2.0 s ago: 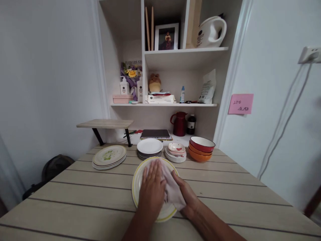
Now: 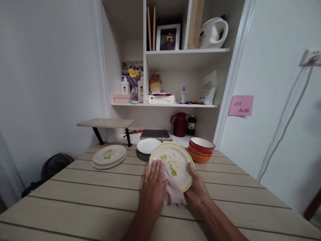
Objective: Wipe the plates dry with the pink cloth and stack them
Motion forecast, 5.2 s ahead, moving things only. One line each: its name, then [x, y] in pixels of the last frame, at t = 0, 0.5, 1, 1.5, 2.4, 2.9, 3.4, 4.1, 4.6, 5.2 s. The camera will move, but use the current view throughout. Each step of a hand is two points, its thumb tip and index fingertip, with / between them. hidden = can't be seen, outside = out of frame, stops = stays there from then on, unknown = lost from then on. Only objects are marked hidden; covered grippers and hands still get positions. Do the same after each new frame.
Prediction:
yellow-rimmed floral plate: [172, 168] [157, 187] [170, 169] [154, 190] [157, 187] [164, 178] [156, 190] [161, 183] [163, 177] [161, 175]
pink cloth: [169, 186] [163, 182] [179, 202] [159, 181] [158, 183] [174, 200] [160, 184] [165, 194] [165, 190] [165, 183]
left hand: [162, 180]/[163, 164] [160, 178]/[154, 161] [181, 198]/[184, 177] [155, 174]/[149, 159] [155, 174]/[150, 159] [176, 193]/[177, 173] [156, 175]/[153, 159] [146, 167]/[143, 156] [146, 167]/[159, 167] [151, 171]/[158, 168]
right hand: [187, 163]/[174, 160] [170, 172]/[158, 173] [183, 163]/[168, 167] [168, 172]/[155, 174] [170, 171]/[157, 173] [178, 168]/[164, 172] [169, 173]/[157, 175] [171, 171]/[157, 177] [176, 167]/[163, 171] [181, 166]/[179, 157]

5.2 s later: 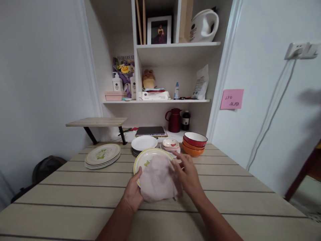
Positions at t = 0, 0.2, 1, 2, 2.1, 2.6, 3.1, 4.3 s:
yellow-rimmed floral plate: [155, 171] [159, 173] [160, 180] [161, 181] [161, 180] [162, 183] [163, 184] [166, 186]
pink cloth: [159, 179] [161, 186] [157, 171] [166, 173] [165, 174] [163, 184] [163, 176] [173, 176]
left hand: [145, 169]/[152, 165] [149, 170]/[158, 168] [150, 171]/[160, 169] [150, 172]/[159, 174] [150, 172]/[159, 173] [152, 172]/[162, 173] [153, 174]/[164, 175] [152, 172]/[164, 173]
right hand: [173, 161]/[172, 153] [165, 173]/[167, 162] [164, 176]/[166, 172] [179, 159]/[176, 157] [177, 160]/[174, 165] [169, 180]/[170, 173] [168, 170]/[169, 163] [173, 177]/[172, 169]

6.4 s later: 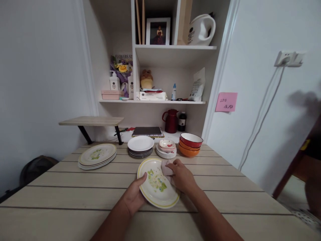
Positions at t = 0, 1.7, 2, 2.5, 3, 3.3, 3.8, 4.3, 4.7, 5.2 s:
yellow-rimmed floral plate: [159, 182] [164, 191] [162, 187] [162, 188] [160, 184] [163, 189] [153, 178] [153, 178] [146, 171] [152, 175]
pink cloth: hidden [156, 182] [153, 173] [153, 184] [167, 178] [157, 176] [153, 180] [152, 159] [150, 172] [156, 161]
left hand: [149, 174]/[158, 174] [156, 183]/[161, 178] [154, 181]/[159, 178] [150, 173]/[161, 176] [147, 171]/[160, 172] [149, 173]/[162, 175] [142, 169]/[153, 167] [140, 169]/[151, 165] [133, 167]/[144, 162] [140, 168]/[151, 164]

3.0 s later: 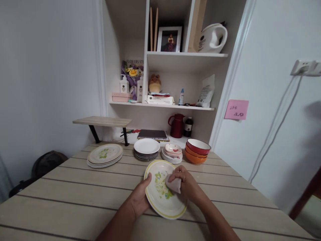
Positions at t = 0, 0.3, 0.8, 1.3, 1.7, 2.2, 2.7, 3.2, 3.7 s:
yellow-rimmed floral plate: [166, 189] [169, 194] [159, 182] [159, 181] [152, 174] [158, 178] [165, 186] [157, 176] [153, 173]
pink cloth: [174, 183] [163, 180] [159, 184] [159, 162] [156, 176] [163, 164] [161, 165] [152, 178] [159, 173]
left hand: [154, 174]/[166, 176] [156, 176]/[168, 179] [149, 171]/[159, 170] [147, 171]/[157, 169] [140, 168]/[151, 165] [146, 170]/[157, 167] [151, 171]/[162, 170] [145, 168]/[155, 166] [141, 167]/[152, 164]
right hand: [175, 184]/[169, 184] [168, 182]/[158, 179] [163, 197]/[156, 178] [164, 170]/[154, 161] [163, 184]/[153, 182] [167, 169]/[159, 165] [165, 171]/[156, 166] [158, 181]/[146, 179] [164, 180]/[154, 178]

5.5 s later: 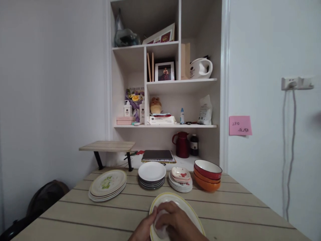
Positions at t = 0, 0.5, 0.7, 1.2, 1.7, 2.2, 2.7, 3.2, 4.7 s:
yellow-rimmed floral plate: [176, 224] [168, 221] [169, 222] [172, 226] [172, 229] [173, 231] [167, 216] [176, 229] [174, 226]
pink cloth: hidden [176, 215] [165, 228] [174, 211] [163, 213] [169, 225] [178, 208] [173, 201] [190, 228]

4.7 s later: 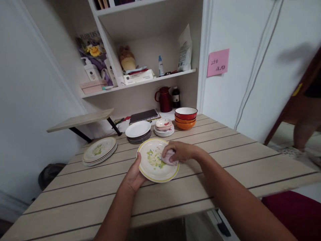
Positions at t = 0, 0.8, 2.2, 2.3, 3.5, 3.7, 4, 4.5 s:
pink cloth: [170, 157] [169, 152] [158, 165] [163, 160] [148, 151] [152, 157] [160, 145] [148, 165]
right hand: [171, 160]/[164, 155] [170, 156]/[163, 151] [163, 170]/[154, 164] [167, 164]/[159, 158] [154, 156]/[143, 151] [159, 161]/[147, 157] [164, 148]/[157, 141] [153, 174]/[141, 166]

